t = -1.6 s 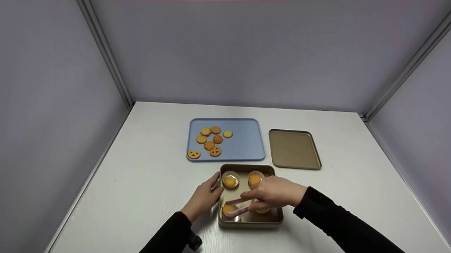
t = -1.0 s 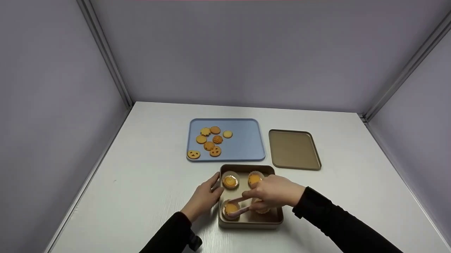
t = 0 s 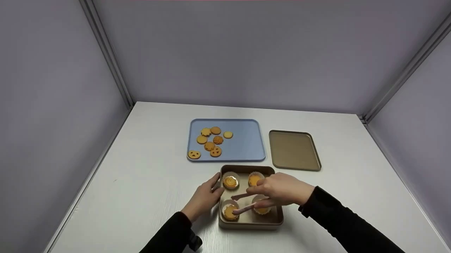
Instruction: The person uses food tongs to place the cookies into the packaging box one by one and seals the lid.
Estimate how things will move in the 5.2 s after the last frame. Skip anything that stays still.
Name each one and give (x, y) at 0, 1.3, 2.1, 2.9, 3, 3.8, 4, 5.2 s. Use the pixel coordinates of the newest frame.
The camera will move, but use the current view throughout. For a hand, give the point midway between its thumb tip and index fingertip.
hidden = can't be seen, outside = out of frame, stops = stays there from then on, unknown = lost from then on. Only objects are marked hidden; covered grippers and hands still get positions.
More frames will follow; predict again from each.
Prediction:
pink-tipped food tongs: (255, 200) (295, 152) (321, 149) (337, 162) (338, 162) (340, 169) (340, 170) hidden
right hand: (252, 201) (294, 154) (319, 145) (335, 158) (337, 160) (337, 170) (337, 169) (325, 155)

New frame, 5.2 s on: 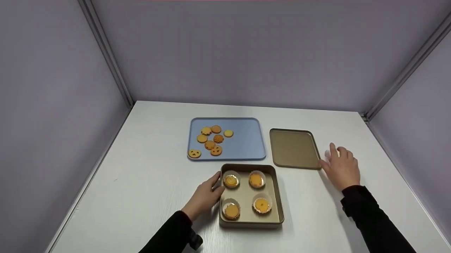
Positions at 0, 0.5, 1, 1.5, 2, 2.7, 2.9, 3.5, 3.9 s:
square gold tin lid: (295, 148) (295, 148) (295, 148) (296, 150) (298, 144) (303, 134) (304, 130) (296, 139) (286, 146)
right hand: (326, 153) (298, 161) (294, 169) (297, 168) (308, 155) (322, 135) (327, 130) (322, 130) (311, 135)

